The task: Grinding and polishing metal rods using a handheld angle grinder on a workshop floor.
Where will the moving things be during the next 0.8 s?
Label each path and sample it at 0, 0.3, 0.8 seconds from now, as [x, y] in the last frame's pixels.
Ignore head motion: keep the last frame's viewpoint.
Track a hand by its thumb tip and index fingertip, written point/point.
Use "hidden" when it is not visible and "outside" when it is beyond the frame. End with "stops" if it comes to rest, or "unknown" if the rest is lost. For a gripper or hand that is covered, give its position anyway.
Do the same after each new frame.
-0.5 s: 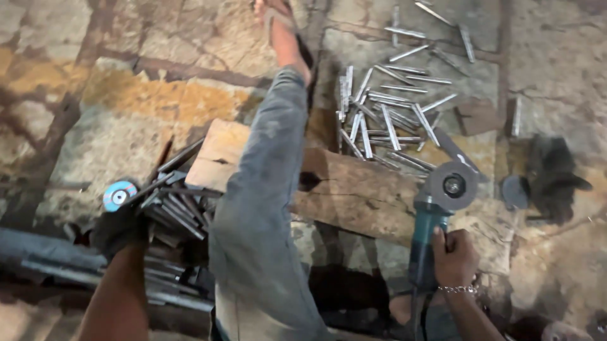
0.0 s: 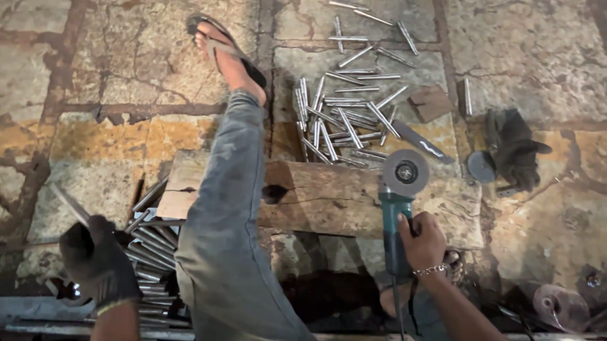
short metal rod: [76, 208] [286, 162] [353, 190]
left hand: [103, 222]/[103, 224] [282, 189]/[273, 174] [336, 195]/[337, 194]
right hand: [400, 217]/[416, 227] [394, 218]/[412, 226] [383, 224]/[412, 211]

